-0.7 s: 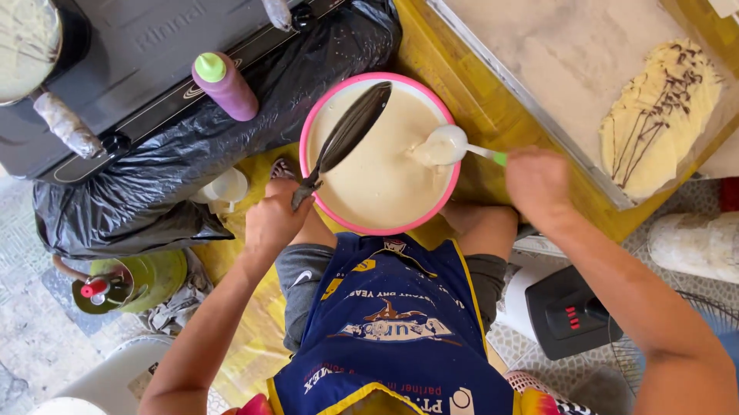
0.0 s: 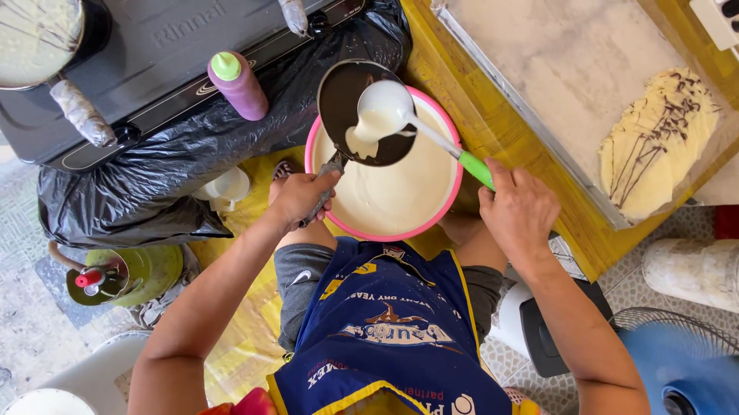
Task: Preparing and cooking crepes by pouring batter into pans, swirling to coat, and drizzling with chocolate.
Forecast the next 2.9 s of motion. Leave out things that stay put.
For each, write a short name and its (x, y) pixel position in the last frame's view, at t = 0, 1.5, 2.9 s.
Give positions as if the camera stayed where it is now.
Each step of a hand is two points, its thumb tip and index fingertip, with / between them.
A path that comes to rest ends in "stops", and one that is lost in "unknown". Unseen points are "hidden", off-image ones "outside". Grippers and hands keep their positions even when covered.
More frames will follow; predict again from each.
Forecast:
small black crepe pan: (365, 115) (426, 147) (393, 150)
white ladle with green handle: (418, 124) (470, 126) (440, 202)
left hand: (338, 175)/(333, 195) (379, 222)/(372, 235) (335, 205)/(313, 213)
right hand: (495, 189)/(489, 163) (527, 210)/(538, 186) (472, 236)/(467, 217)

